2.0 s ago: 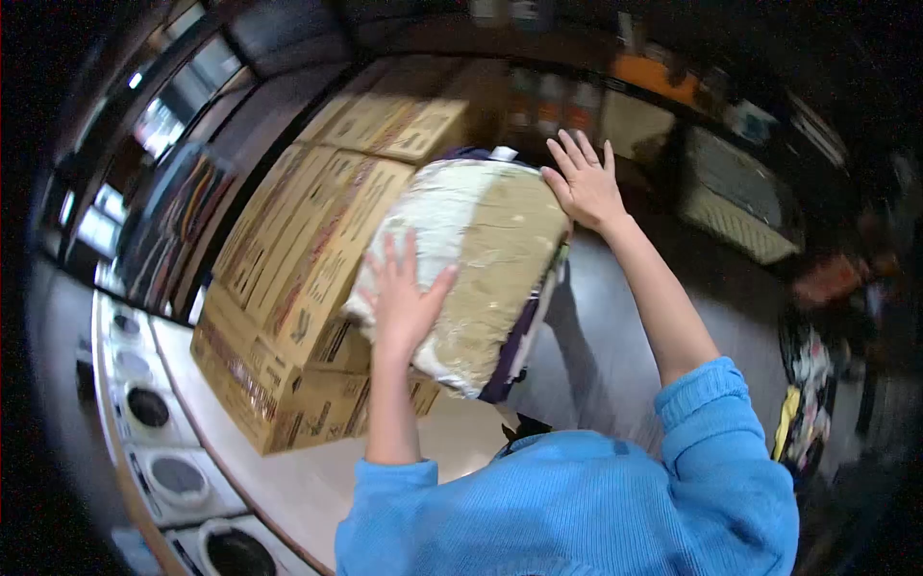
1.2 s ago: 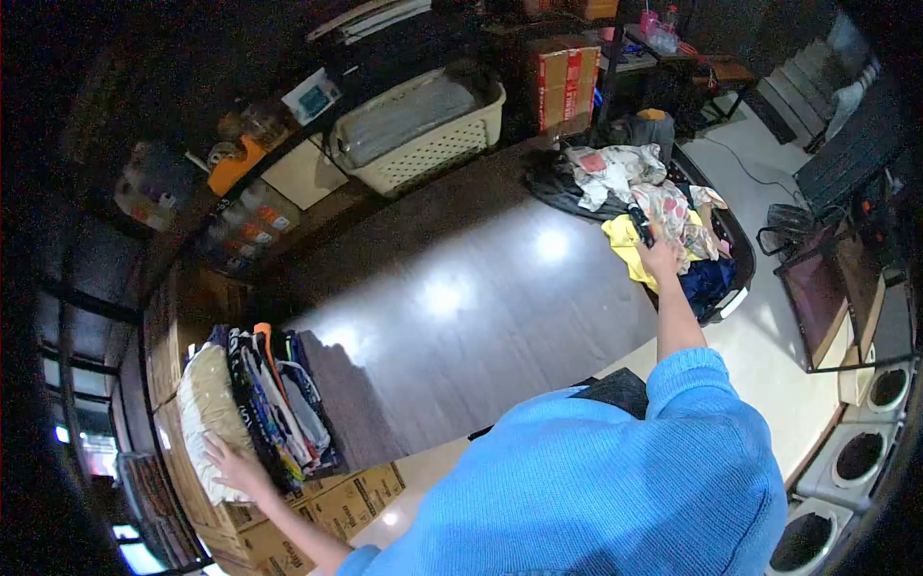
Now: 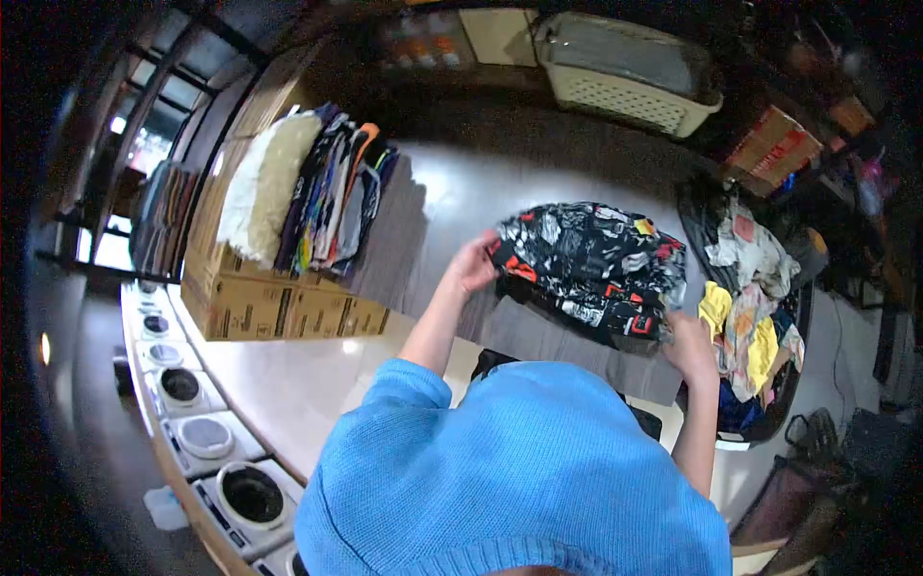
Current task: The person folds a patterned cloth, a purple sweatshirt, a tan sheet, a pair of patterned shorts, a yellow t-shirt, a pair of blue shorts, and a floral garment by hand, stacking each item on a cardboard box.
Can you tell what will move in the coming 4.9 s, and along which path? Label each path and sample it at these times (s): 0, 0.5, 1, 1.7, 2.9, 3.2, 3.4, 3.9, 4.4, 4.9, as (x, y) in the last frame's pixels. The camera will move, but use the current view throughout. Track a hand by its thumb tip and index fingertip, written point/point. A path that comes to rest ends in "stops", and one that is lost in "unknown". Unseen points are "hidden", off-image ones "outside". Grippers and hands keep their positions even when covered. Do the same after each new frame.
black patterned shorts: (591, 262) (503, 264) (370, 214) (376, 161) (455, 198) (417, 190) (436, 171) (490, 231) (528, 228) (538, 258)
left hand: (492, 232)/(510, 228) (507, 241)/(500, 221) (350, 162)/(342, 173) (326, 114)/(332, 99) (359, 185)/(344, 181) (333, 130)/(333, 110) (326, 98)/(321, 58) (461, 330)/(477, 305) (428, 309)/(442, 281) (503, 251)/(494, 242)
right hand: (665, 340)/(665, 322) (535, 250)/(549, 225) (486, 213)/(460, 197) (494, 145)/(455, 119) (621, 213)/(646, 194) (603, 105)/(616, 103) (606, 56)/(597, 38) (662, 237)/(651, 213) (546, 340)/(551, 318) (589, 300)/(609, 305)

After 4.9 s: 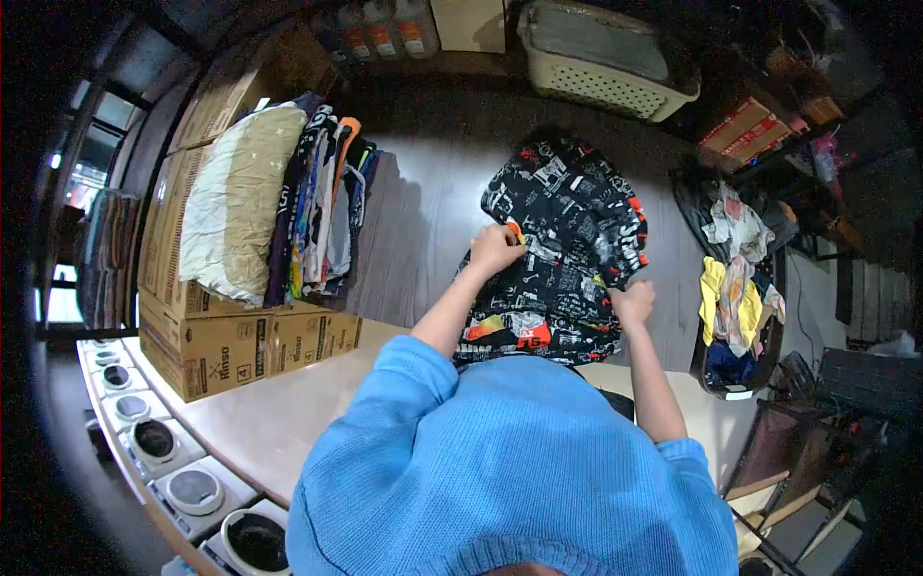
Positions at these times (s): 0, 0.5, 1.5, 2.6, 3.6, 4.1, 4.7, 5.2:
black patterned shorts: (558, 252) (555, 235) (532, 276) (498, 238) (492, 207) (538, 326) (522, 281) (521, 316)
left hand: (524, 249)/(509, 240) (479, 184)/(480, 159) (457, 274)/(438, 271) (461, 275)/(452, 275) (429, 230)/(411, 219) (457, 326)/(464, 318) (531, 288)/(515, 259) (462, 272)/(430, 253)
right hand: (612, 288)/(630, 290) (675, 226)/(676, 186) (619, 291)/(632, 287) (577, 201)/(579, 187) (632, 164)/(627, 132) (621, 286)/(611, 283) (559, 282)/(560, 249) (551, 317)/(561, 294)

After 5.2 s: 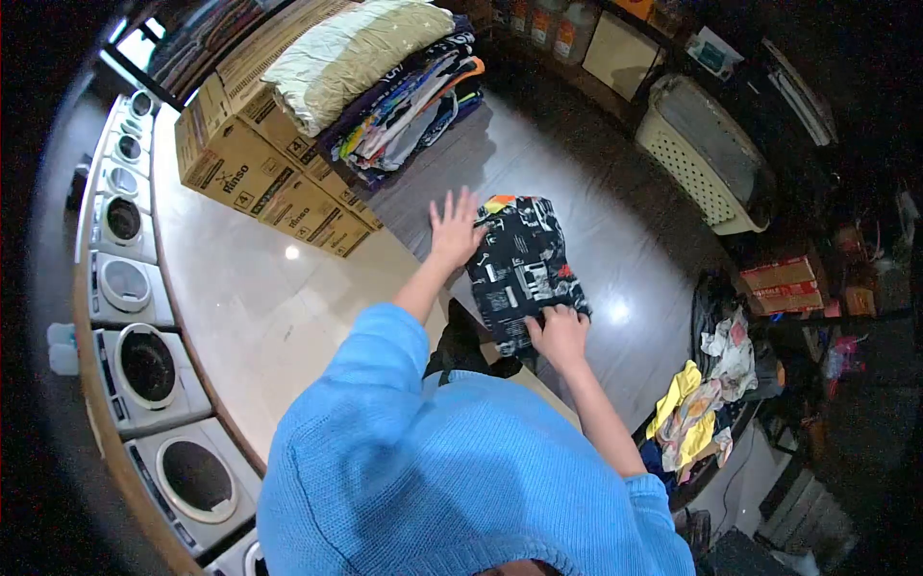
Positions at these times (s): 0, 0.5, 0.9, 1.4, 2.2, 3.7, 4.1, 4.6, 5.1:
black patterned shorts: (524, 271) (509, 275) (341, 55) (322, 56) (338, 52) (346, 43) stops
yellow teddy bear t-shirt: (684, 415) (684, 415) (684, 415) hidden hidden (704, 405) (657, 390) (573, 287) (583, 292)
left hand: (487, 231)/(472, 199) (492, 272)/(495, 263) (318, 23)/(338, 13) (304, 38)/(312, 22) (342, 54)/(332, 34) (612, 301)/(599, 287) (676, 342)/(667, 338) (520, 281)/(526, 276) (489, 257)/(474, 250)
right hand: (536, 315)/(555, 303) (530, 274)/(532, 269) (393, 26)/(415, 14) (338, 48)/(365, 33) (334, 28)/(361, 11) (716, 383)/(702, 385) (599, 404)/(614, 406) (692, 367)/(701, 360) (638, 381)/(651, 396)

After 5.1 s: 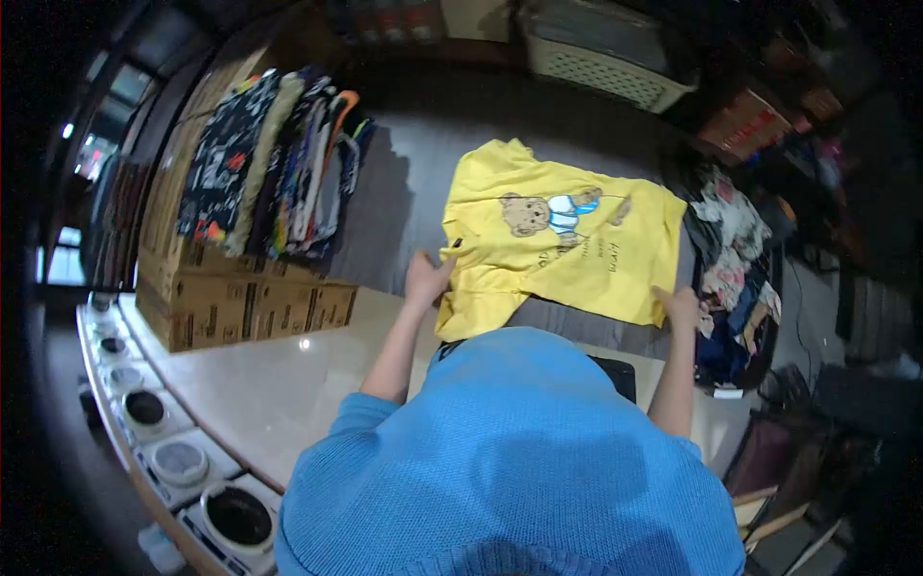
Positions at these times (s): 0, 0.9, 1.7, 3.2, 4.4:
yellow teddy bear t-shirt: (560, 238) (413, 268) (511, 163) (467, 99) (521, 214)
left hand: (455, 259)/(440, 260) (235, 167)/(242, 130) unknown
right hand: (656, 290)/(677, 296) (796, 245)/(792, 227) (614, 225)/(633, 237) (767, 100)/(764, 85) (646, 261)/(648, 271)

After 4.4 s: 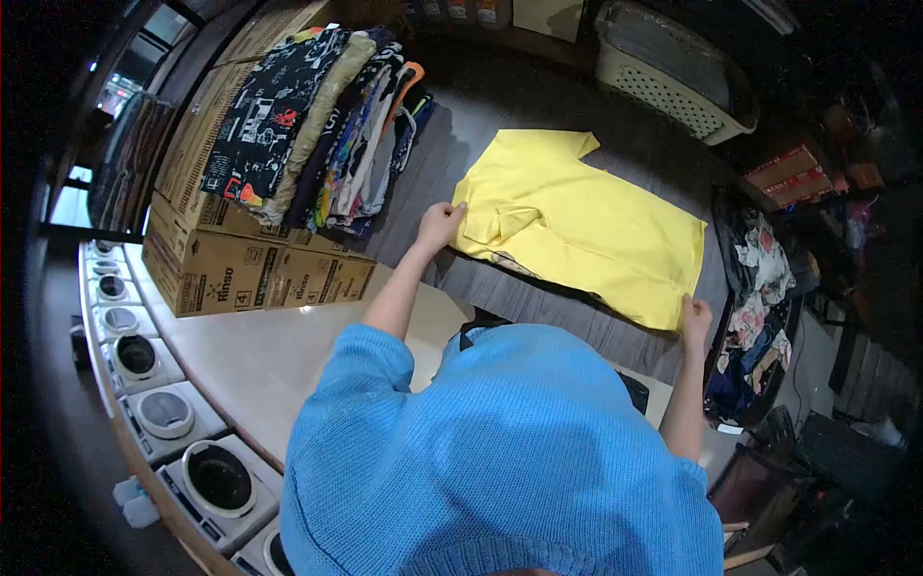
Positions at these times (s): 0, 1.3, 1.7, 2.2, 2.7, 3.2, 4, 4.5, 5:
yellow teddy bear t-shirt: (580, 228) (565, 225) (565, 225) (578, 234) (576, 248) (562, 251) (551, 254) stops
left hand: (464, 202)/(453, 214) (466, 225)/(455, 230) (471, 206)/(466, 209) (516, 144)/(508, 132) (481, 196)/(485, 192) (481, 168)/(473, 173) (502, 205)/(494, 204) (467, 213)/(464, 201) (447, 252)/(437, 251)
right hand: (686, 294)/(685, 304) (542, 259)/(540, 258) (531, 238)/(531, 247) (689, 243)/(691, 224) (702, 294)/(706, 270) (653, 297)/(669, 285) (536, 203)/(546, 203) (543, 235)/(556, 234) (619, 286)/(642, 268)

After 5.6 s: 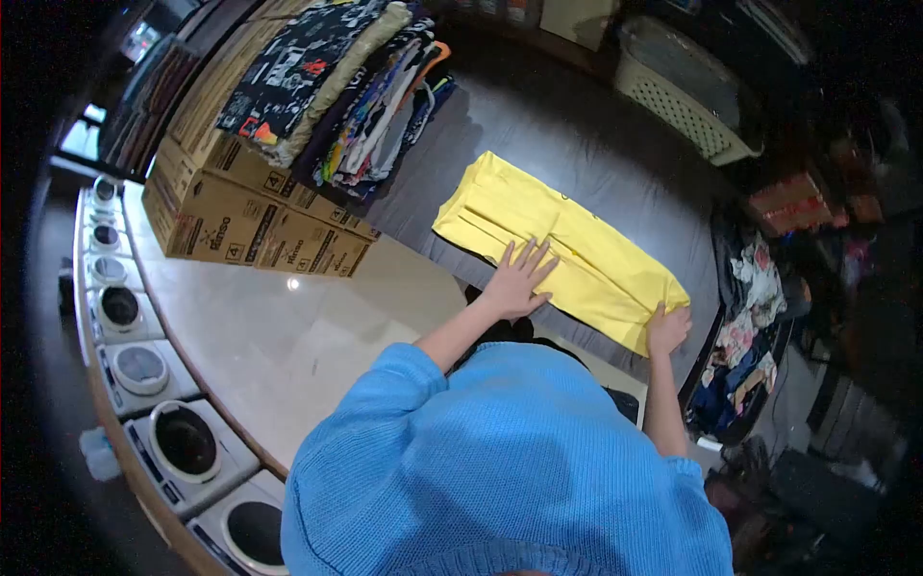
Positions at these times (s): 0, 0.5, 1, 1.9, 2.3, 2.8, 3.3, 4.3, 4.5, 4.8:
yellow teddy bear t-shirt: (562, 251) (498, 217) (511, 219) (389, 147) (248, 31) (258, 70) (254, 85) (291, 71) (292, 64) (302, 61)
left hand: (548, 293)/(555, 253) (542, 285)/(549, 283) (534, 274)/(552, 281) (385, 107)/(441, 118) (219, 11)/(262, 14) (235, 76)/(246, 66) (278, 48)/(271, 25) (313, 81)/(299, 32) (314, 60)/(303, 15) (343, 60)/(354, 21)
right hand: (661, 302)/(680, 306) (517, 163)/(539, 172) (577, 231)/(572, 247) (455, 168)/(471, 135) (248, 37)/(263, 23) (259, 84)/(282, 69) (259, 34)/(276, 5) (388, 1)/(401, 0) (422, 28)/(444, 12) (600, 232)/(621, 217)

